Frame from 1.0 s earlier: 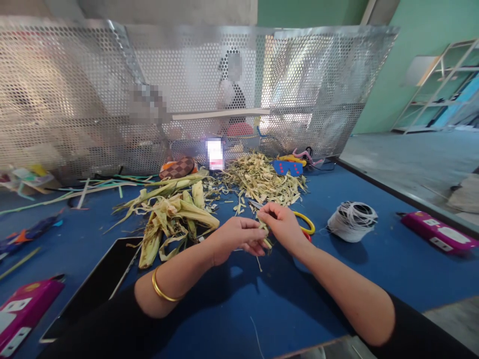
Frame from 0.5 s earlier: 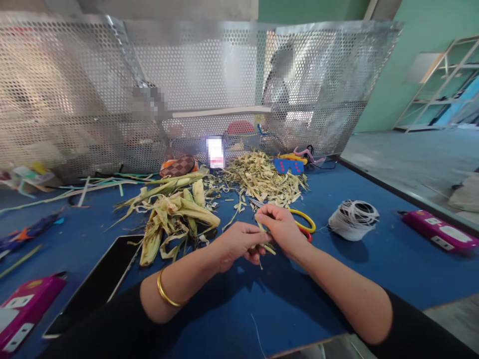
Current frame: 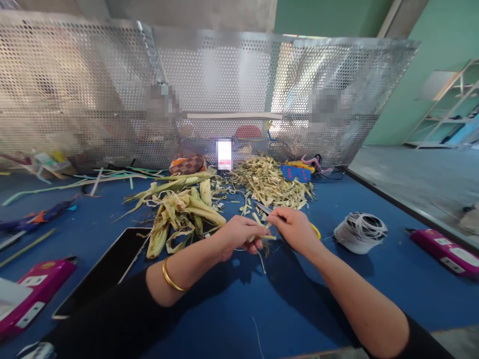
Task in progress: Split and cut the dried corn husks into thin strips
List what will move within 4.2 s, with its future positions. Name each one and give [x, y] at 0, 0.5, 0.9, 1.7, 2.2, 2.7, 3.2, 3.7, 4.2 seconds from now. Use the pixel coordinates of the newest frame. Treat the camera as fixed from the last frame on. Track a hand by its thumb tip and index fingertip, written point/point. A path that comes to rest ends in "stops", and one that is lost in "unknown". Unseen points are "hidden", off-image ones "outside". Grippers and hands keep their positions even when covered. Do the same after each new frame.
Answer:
thin corn husk strip: [266, 236] [245, 212] [251, 216] [252, 214] [256, 218] [262, 234] [268, 237] [259, 219] [262, 229]
left hand: [273, 231]/[267, 240] [264, 213]/[261, 220] [265, 214]/[261, 222] [258, 211]/[257, 210] [261, 213]/[260, 217] [271, 223]/[271, 234] [274, 234]/[272, 240] [262, 207]/[260, 217] [269, 223]/[261, 236]
right hand: [268, 217]/[272, 227] [256, 234]/[246, 231] [259, 228]/[249, 227] [265, 217]/[262, 219] [258, 225]/[261, 238] [262, 214]/[265, 224] [269, 208]/[271, 219] [266, 219]/[264, 213] [269, 214]/[269, 217]

